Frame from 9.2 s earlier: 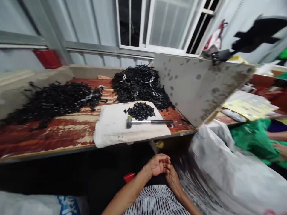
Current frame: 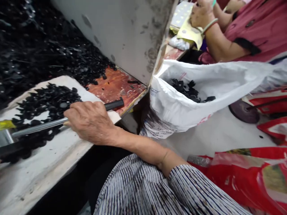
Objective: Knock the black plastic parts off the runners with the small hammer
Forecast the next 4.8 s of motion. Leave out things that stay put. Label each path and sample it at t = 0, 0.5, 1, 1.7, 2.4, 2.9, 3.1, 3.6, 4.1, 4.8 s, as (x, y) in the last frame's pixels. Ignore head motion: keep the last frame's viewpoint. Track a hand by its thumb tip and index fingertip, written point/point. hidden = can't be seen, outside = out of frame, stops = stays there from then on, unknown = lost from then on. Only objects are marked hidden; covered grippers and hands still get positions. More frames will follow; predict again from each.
small hammer with yellow tip: (61, 122) (66, 118) (74, 116) (80, 117) (72, 119) (73, 119) (74, 119) (72, 120) stops
bunch of small black plastic studs: (45, 110) (45, 110) (45, 110) (53, 117) (43, 119) (31, 125) (26, 125) (46, 118) (41, 119) (40, 121)
right hand: (66, 118)/(70, 115) (77, 109)/(71, 109) (72, 122)/(72, 110) (71, 120)/(80, 116) (60, 126)/(77, 117) (62, 126)/(80, 117) (65, 128)/(81, 116) (62, 127)/(81, 116) (56, 127)/(80, 116) (61, 126)/(82, 116)

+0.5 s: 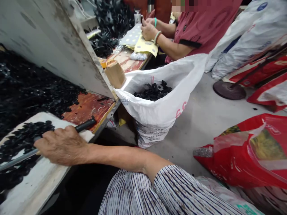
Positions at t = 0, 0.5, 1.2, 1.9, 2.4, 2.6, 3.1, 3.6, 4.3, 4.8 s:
small hammer with yellow tip: (38, 151) (46, 147) (53, 146) (43, 151) (46, 150) (47, 149) (45, 151) (42, 152) (45, 151) (60, 144)
bunch of small black plastic studs: (20, 149) (20, 149) (30, 153) (21, 158) (8, 167) (3, 168) (24, 157) (19, 159) (17, 161) (26, 158)
right hand: (44, 140)/(45, 142) (45, 153)/(44, 142) (42, 152)/(54, 145) (30, 160)/(50, 147) (33, 159)/(54, 146) (36, 160)/(56, 145) (32, 161)/(55, 145) (26, 162)/(54, 145) (31, 160)/(56, 144) (57, 149)/(63, 141)

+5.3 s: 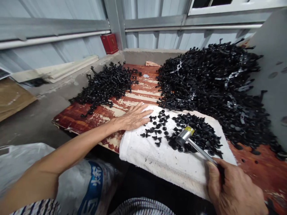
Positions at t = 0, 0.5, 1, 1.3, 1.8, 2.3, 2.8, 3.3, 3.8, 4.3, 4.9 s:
left hand: (150, 121)/(152, 111) (144, 124)/(147, 112) (135, 140)/(142, 123) (144, 148)/(150, 128) (146, 149)/(153, 134) (148, 137)/(152, 126) (160, 140)/(160, 125) (151, 140)/(155, 127) (141, 150)/(148, 135) (135, 145)/(141, 131) (137, 144)/(143, 130)

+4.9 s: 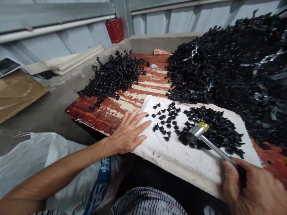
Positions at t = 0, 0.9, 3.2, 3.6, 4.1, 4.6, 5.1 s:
small hammer with yellow tip: (228, 159) (228, 159) hidden hidden (276, 164) (202, 152) (191, 157)
black plastic runner with curved arms: hidden hidden (182, 67) (192, 64) (201, 148) (180, 157) (138, 136)
bunch of small black plastic studs: (199, 127) (198, 126) (204, 130) stops
left hand: (145, 137)/(151, 123) (146, 140)/(153, 129) (189, 58)/(186, 55) (206, 56)/(197, 50) (220, 140)/(203, 133) (173, 152)/(172, 152) (139, 128)/(133, 135)

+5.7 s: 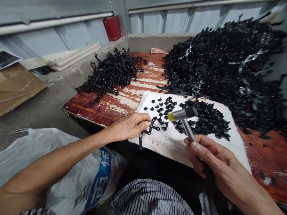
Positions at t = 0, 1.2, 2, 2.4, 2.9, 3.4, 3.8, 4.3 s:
small hammer with yellow tip: (193, 142) (186, 142) (185, 142) (185, 142) (183, 137) (171, 131) (165, 127) (164, 126)
black plastic runner with curved arms: (147, 130) (141, 129) (141, 129) (141, 129) (141, 128) (141, 129) (141, 128) (144, 128)
left hand: (149, 124)/(145, 130) (145, 121)/(141, 127) (144, 120)/(141, 127) (144, 121)/(141, 127) (142, 122)/(140, 126) (141, 123)/(140, 127) (140, 123)/(139, 127) (144, 121)/(142, 120)
right hand: (188, 140)/(184, 149) (183, 139)/(180, 143) (183, 139)/(180, 143) (182, 139)/(180, 143) (177, 140)/(175, 137) (176, 138)/(162, 117) (176, 137)/(163, 117) (153, 124)/(156, 128)

